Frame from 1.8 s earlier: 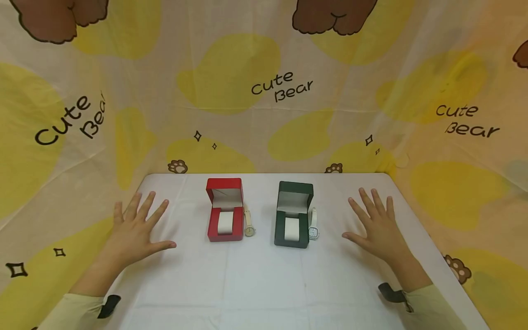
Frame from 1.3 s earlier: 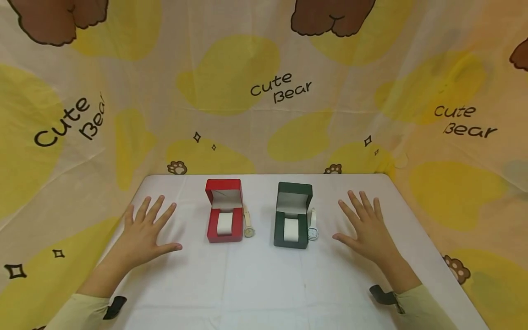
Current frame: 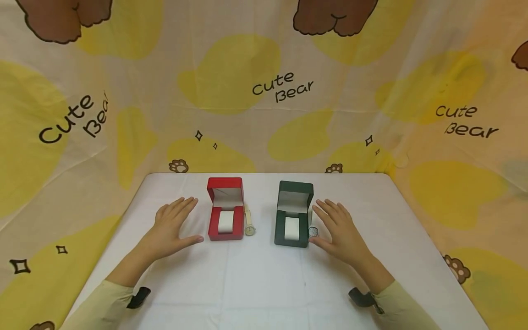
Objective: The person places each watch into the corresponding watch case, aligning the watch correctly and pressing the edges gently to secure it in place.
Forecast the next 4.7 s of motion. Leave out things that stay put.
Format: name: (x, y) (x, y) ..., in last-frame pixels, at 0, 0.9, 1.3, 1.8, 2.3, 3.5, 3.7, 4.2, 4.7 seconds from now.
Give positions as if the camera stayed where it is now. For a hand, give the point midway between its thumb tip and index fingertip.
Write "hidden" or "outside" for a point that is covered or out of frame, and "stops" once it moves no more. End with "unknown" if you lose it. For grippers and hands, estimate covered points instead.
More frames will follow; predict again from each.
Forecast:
left hand: (196, 220) (209, 219) (213, 219) (218, 219) (220, 218) stops
right hand: (308, 223) (287, 225) (280, 226) (273, 225) (264, 225) (250, 228) stops

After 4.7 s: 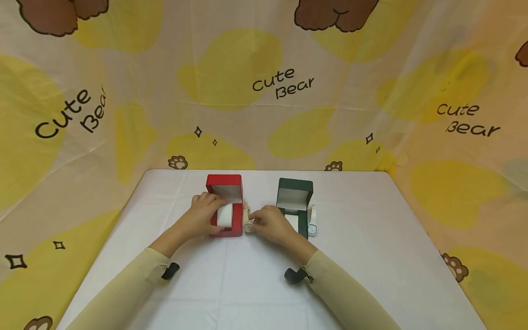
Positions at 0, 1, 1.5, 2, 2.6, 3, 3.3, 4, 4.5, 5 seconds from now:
white watch cushion: (224, 215) (226, 213) (235, 222) (244, 229) (251, 231) (252, 233) (255, 235) (256, 234) (252, 228) (250, 225)
gold watch with cream strap: (248, 225) (260, 224) (265, 230) (266, 230) (266, 231) (263, 232) (263, 233) (261, 230) (257, 223) (254, 221)
left hand: (223, 216) (222, 216) (232, 224) (240, 229) (245, 233) (247, 235) (250, 236) (251, 235) (247, 229) (246, 227)
right hand: (247, 224) (259, 223) (264, 227) (266, 228) (265, 228) (262, 230) (262, 230) (262, 228) (260, 234) (260, 235)

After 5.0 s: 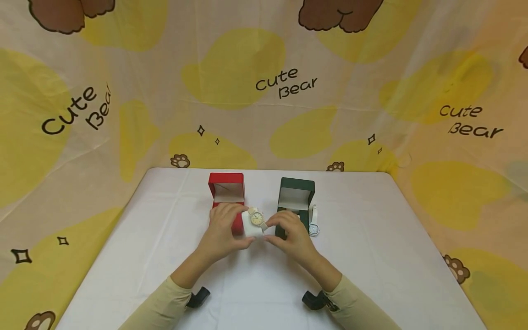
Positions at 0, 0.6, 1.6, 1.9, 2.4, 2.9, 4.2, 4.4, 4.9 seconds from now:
white watch cushion: (252, 224) (252, 224) (251, 222) (255, 224) (259, 228) (259, 228) (261, 230) stops
gold watch with cream strap: (257, 219) (257, 219) (256, 220) (258, 223) (260, 227) (261, 227) stops

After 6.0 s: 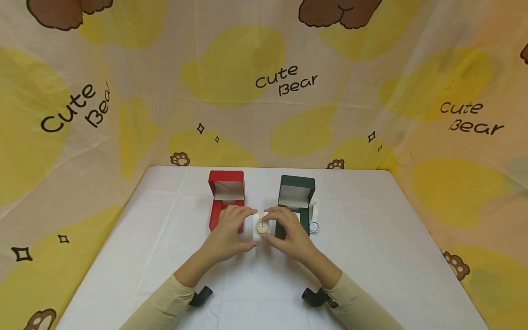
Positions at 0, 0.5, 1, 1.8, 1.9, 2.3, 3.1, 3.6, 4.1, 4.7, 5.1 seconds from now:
white watch cushion: (261, 228) (261, 228) (261, 227) (260, 225) (260, 225) (259, 224) (245, 215) (233, 211) (226, 207) stops
gold watch with cream strap: (262, 226) (263, 226) (262, 225) (260, 224) (260, 224) (259, 223) (246, 212) (234, 206) (227, 203) stops
left hand: (254, 229) (255, 229) (255, 228) (252, 226) (250, 226) (251, 225) (237, 216) (226, 211) (218, 207) stops
right hand: (259, 229) (259, 227) (259, 227) (264, 225) (261, 225) (263, 224) (249, 216) (236, 210) (229, 206) stops

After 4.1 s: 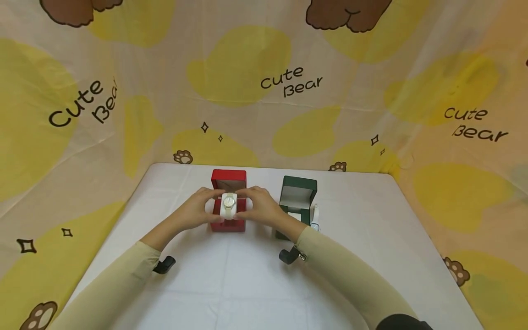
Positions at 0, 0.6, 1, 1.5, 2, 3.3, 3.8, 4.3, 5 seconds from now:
left hand: (221, 206) (222, 207) (222, 208) (222, 209) (221, 210) (221, 210) (212, 207) (202, 198) (207, 180)
right hand: (232, 205) (231, 207) (231, 208) (231, 210) (230, 211) (234, 208) (242, 203) (245, 193) (242, 180)

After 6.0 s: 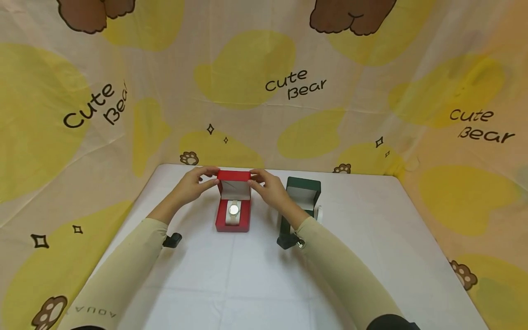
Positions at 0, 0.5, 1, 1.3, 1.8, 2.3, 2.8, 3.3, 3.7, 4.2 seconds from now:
left hand: (216, 176) (215, 178) (215, 179) (215, 181) (215, 182) (214, 183) (214, 186) (214, 188) stops
right hand: (245, 177) (245, 179) (245, 181) (245, 182) (245, 183) (245, 184) (245, 187) (244, 189) (244, 191) (244, 193)

